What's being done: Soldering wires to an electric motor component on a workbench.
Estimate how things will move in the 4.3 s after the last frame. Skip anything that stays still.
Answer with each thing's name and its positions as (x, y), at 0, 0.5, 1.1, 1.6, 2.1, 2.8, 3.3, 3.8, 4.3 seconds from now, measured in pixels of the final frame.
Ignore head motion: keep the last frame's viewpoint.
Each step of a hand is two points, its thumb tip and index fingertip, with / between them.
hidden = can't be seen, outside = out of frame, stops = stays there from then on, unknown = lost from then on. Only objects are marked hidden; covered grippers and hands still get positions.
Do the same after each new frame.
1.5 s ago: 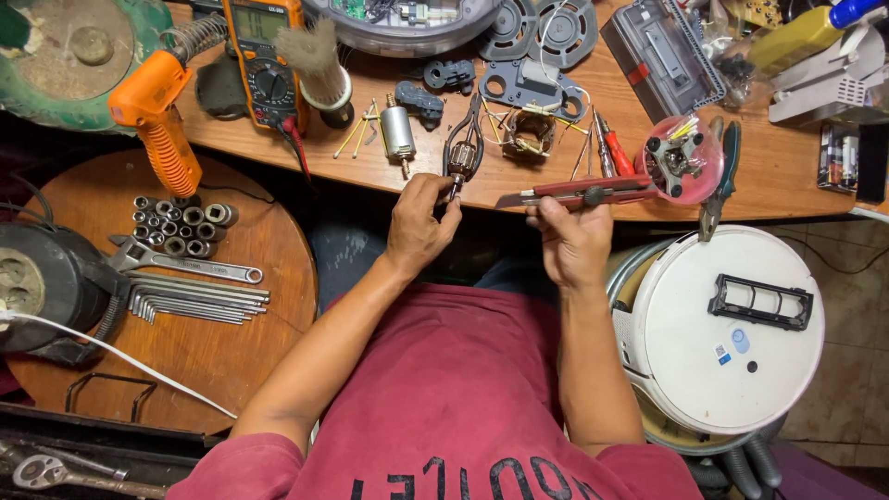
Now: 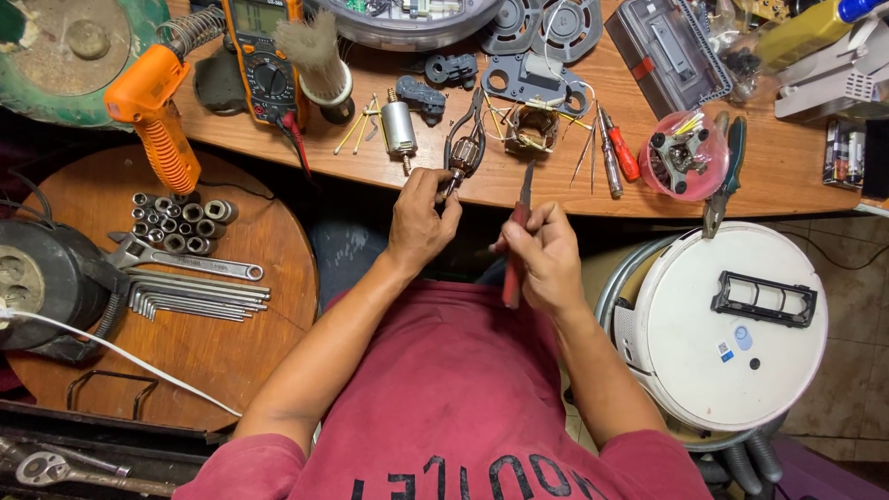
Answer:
red utility knife: (517, 243) (504, 208) (517, 214) stops
right hand: (512, 227)/(532, 228) (481, 199)/(478, 190) (480, 195)/(470, 176) (481, 200)/(471, 186) stops

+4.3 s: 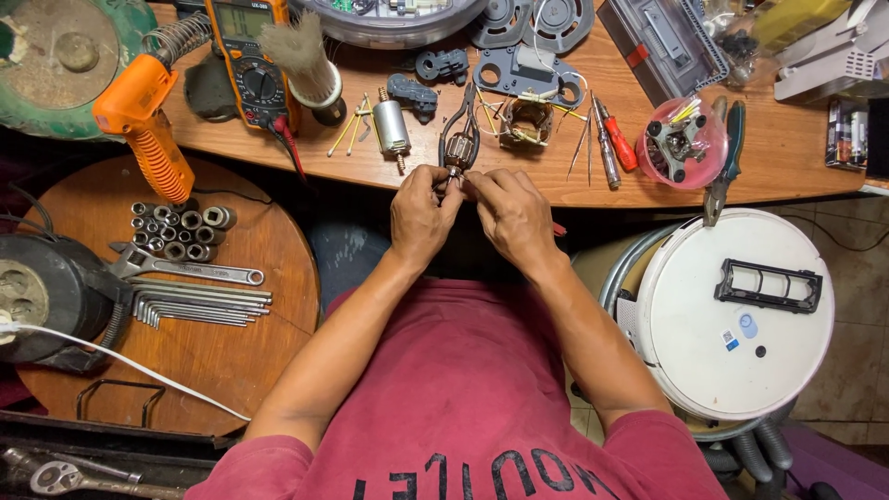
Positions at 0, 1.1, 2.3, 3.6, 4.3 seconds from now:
red utility knife: (518, 207) (593, 136) (595, 145) stops
red test lead with white wire end: (294, 154) (294, 154) (372, 216) (475, 269) (416, 234)
left hand: (454, 182)/(445, 177) (442, 184)/(444, 178) (437, 251)/(451, 225) (401, 258)/(429, 213) (344, 252)/(369, 190)
right hand: (479, 195)/(468, 181) (591, 128)/(601, 111) (446, 241)/(438, 243) (529, 184)/(512, 182) (468, 214)/(464, 192)

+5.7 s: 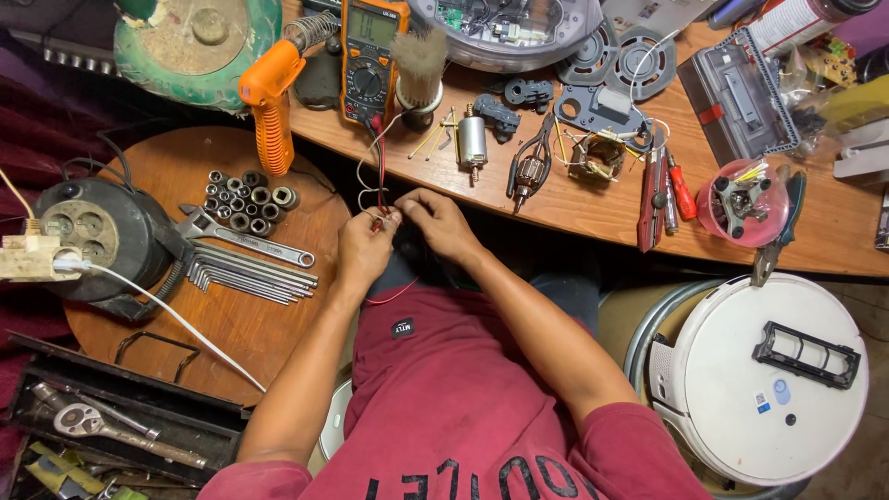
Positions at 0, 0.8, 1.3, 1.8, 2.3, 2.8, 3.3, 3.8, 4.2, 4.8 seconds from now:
grey test probe with black lead: hidden hidden hidden hidden (585, 319) (621, 303) (660, 227) (576, 228) (546, 259) (588, 234)
red test lead with white wire end: (382, 219) (447, 292) (491, 281) (447, 233) (476, 228) (510, 297) (509, 248) (539, 282) (503, 282) (485, 225)
left hand: (396, 214)/(397, 222) (434, 234)/(413, 245) (506, 268)/(511, 265) (388, 243)/(390, 238) (463, 253)/(486, 260) (525, 307)/(530, 311) (512, 262)/(531, 246) (542, 320)/(536, 317) (492, 210)/(507, 200) (493, 196)/(503, 194)
right hand: (405, 201)/(398, 204) (518, 238)/(512, 257) (548, 303)/(542, 297) (568, 308)/(566, 304) (611, 313)/(579, 313) (604, 303)/(593, 296) (660, 275)/(655, 267) (574, 264)/(583, 246) (532, 308)/(542, 305) (612, 269)/(595, 244)

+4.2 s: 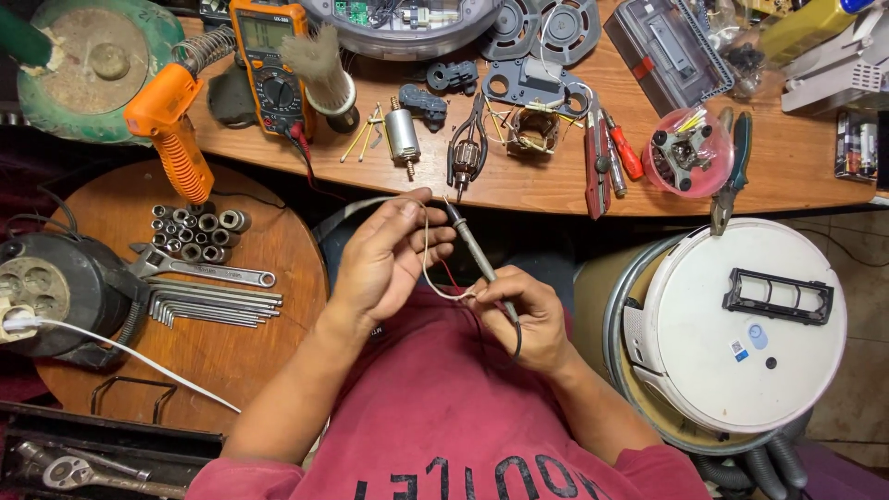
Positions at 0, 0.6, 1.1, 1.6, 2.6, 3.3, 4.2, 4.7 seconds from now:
grey test probe with black lead: (475, 251) (512, 218) (524, 206) (515, 199) (510, 211) stops
red test lead with white wire end: (436, 282) (415, 226) (427, 199) (432, 191) (438, 193) (441, 194) stops
left hand: (411, 210)/(429, 197) (415, 195)/(427, 191) (433, 190)/(435, 186) (447, 183)/(448, 179) (447, 185)/(455, 176) (449, 190)/(456, 182) (449, 196)/(456, 190) (449, 196)/(456, 189)
right hand: (469, 304)/(477, 300) (540, 250)/(523, 226) (501, 193)/(511, 182) (488, 184)/(494, 172) (480, 193)/(476, 179) (479, 195)/(472, 182) (478, 200)/(471, 189) (478, 201)/(470, 191)

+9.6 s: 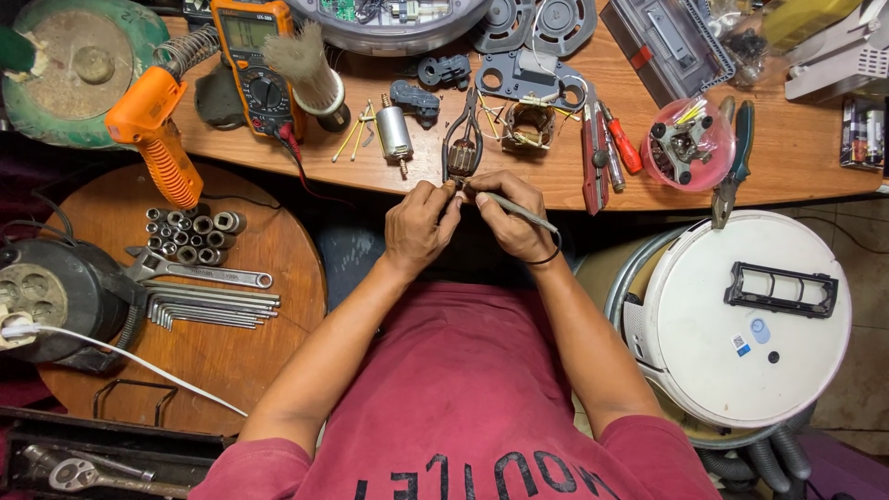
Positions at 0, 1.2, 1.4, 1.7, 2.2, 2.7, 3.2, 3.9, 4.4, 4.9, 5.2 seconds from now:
grey test probe with black lead: (517, 210) (516, 209) (516, 210) (516, 209) (514, 210) (519, 207) (493, 204) stops
right hand: (479, 195)/(472, 187) (480, 194)/(469, 183) (477, 195)/(468, 185) (477, 196)/(470, 186) (477, 194)/(468, 185) (487, 187)/(475, 173) (476, 176)/(456, 168) (480, 170)/(460, 163) (477, 172)/(459, 162) (470, 172)/(458, 160) (469, 173)/(459, 162)

